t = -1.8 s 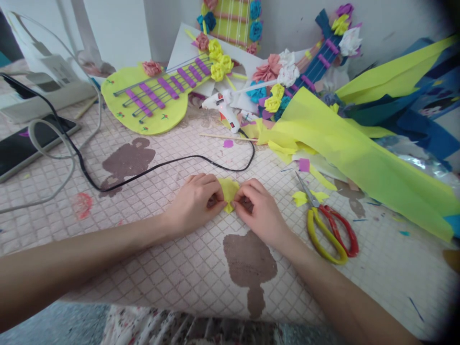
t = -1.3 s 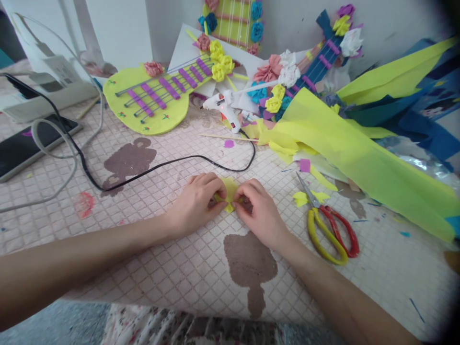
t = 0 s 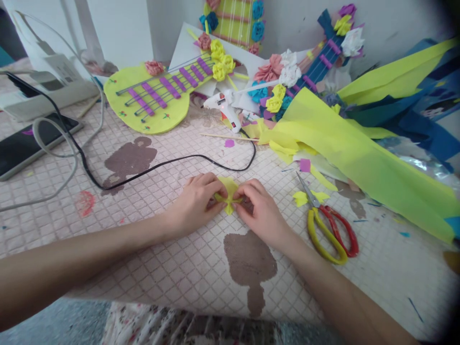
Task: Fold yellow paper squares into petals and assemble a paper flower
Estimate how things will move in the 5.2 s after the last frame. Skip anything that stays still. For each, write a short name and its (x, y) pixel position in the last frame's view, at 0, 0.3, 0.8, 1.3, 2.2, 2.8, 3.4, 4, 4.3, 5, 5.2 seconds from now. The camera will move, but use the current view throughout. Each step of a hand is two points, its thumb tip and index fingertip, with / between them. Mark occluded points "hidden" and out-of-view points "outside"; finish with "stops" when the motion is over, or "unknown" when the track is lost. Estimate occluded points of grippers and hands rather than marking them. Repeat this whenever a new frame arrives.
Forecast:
left hand: (222, 202)/(225, 199) (221, 201)/(221, 202) (220, 200)/(221, 201) (221, 199)/(221, 201) (224, 201)/(223, 203) (228, 224)/(223, 202) (223, 203)/(223, 203) (227, 212)/(225, 202) (217, 196)/(223, 201) (229, 203)/(224, 199) (229, 205)/(224, 199)
right hand: (239, 205)/(236, 203) (239, 204)/(237, 204) (239, 204)/(236, 205) (239, 203)/(236, 204) (238, 203)/(234, 204) (231, 218)/(233, 203) (238, 204)/(234, 204) (235, 212)/(234, 204) (231, 210)/(234, 204) (238, 207)/(235, 204) (242, 202)/(241, 198)

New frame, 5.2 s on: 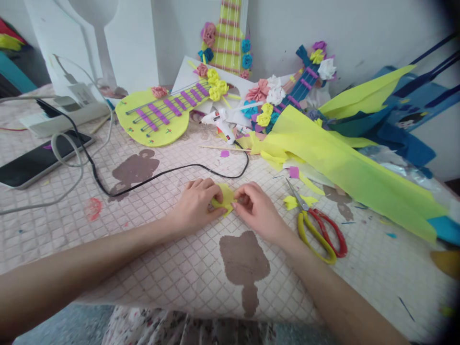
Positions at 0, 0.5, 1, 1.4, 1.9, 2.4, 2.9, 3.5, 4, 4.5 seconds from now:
left hand: (225, 209)/(219, 204) (223, 209)/(217, 203) (223, 208)/(222, 187) (224, 199)/(219, 172) (215, 206)/(221, 199) (222, 210)/(227, 194) (218, 202)/(217, 199) (213, 198)/(215, 192) (210, 214)/(210, 211) (208, 207)/(210, 210)
right hand: (236, 206)/(234, 202) (244, 189)/(241, 194) (233, 196)/(234, 196) (235, 187)/(241, 190) (230, 196)/(228, 196) (238, 188)/(240, 191) (232, 198)/(236, 188) (234, 207)/(228, 204) (232, 208)/(229, 212) (233, 209)/(231, 210)

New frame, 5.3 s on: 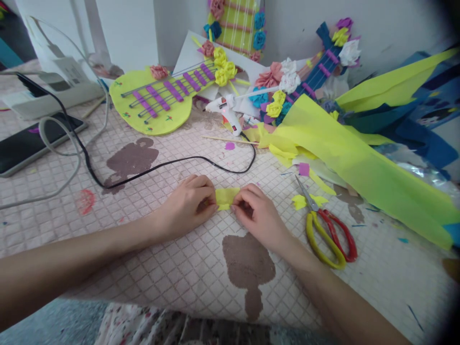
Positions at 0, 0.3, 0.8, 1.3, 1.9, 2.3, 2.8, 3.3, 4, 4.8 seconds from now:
small folded yellow paper piece: (226, 197) (226, 197) (226, 198) (226, 198) (225, 198) (226, 197) (225, 197) (227, 199) (224, 202) (220, 209)
left hand: (213, 204)/(212, 208) (213, 203)/(211, 208) (213, 203)/(210, 207) (212, 203)/(210, 206) (213, 204)/(211, 207) (212, 204)/(210, 206) (218, 204)/(218, 205) (214, 200)/(217, 195) (213, 194)/(216, 193) (214, 196)/(216, 198)
right hand: (238, 208)/(237, 210) (236, 206)/(236, 209) (237, 207)/(237, 209) (237, 207)/(237, 209) (236, 206)/(237, 209) (237, 207)/(236, 209) (234, 204)/(232, 206) (247, 193)/(246, 189) (240, 197)/(240, 194) (234, 203)/(233, 201)

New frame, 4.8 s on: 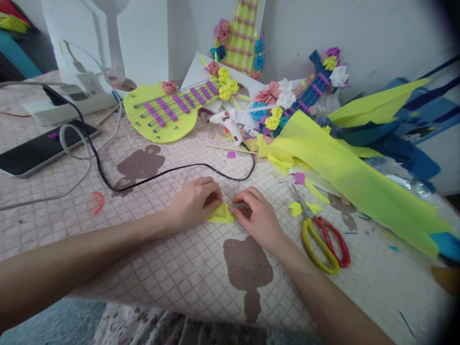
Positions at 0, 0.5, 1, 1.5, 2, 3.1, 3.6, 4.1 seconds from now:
small folded yellow paper piece: (222, 214) (223, 208) (222, 204) (231, 212) (227, 194) (228, 202) stops
left hand: (216, 201)/(218, 203) (231, 205)/(227, 203) (229, 192)/(224, 200) (231, 202)/(224, 205) (222, 191)/(218, 194) (216, 203)/(218, 208) stops

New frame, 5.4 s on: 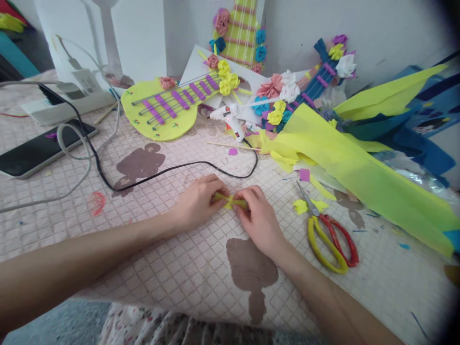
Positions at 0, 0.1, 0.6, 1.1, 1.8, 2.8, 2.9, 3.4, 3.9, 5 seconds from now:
small folded yellow paper piece: (230, 201) (229, 202) (225, 201) (229, 199) (229, 198) (222, 194) (222, 195) (220, 194) (226, 192) (226, 197)
left hand: (222, 199)/(227, 200) (222, 199)/(228, 200) (225, 209)/(228, 204) (221, 195)/(226, 200) (218, 194)/(223, 193) (231, 201)/(231, 198) (231, 201)/(231, 199) (231, 200)/(230, 201) (225, 181)/(230, 198) (228, 195)/(228, 196)

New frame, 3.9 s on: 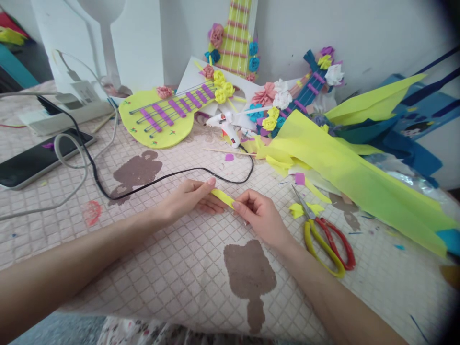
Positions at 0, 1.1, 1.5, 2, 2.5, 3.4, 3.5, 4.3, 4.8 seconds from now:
small folded yellow paper piece: (224, 198) (223, 203) (224, 204) (225, 200) (224, 201) (225, 203) (225, 203) (229, 204) (231, 210)
left hand: (222, 187)/(227, 204) (225, 201)/(225, 202) (225, 196)/(225, 205) (221, 189)/(219, 200) (220, 202)/(217, 193) (221, 199)/(213, 199) (221, 199)/(214, 194) (223, 198)/(215, 204) (231, 206)/(227, 207)
right hand: (232, 203)/(238, 209) (230, 206)/(233, 210) (231, 207)/(234, 213) (233, 204)/(237, 211) (233, 205)/(236, 212) (232, 207)/(235, 213) (232, 207)/(235, 213) (245, 196)/(235, 206) (239, 214)/(242, 220)

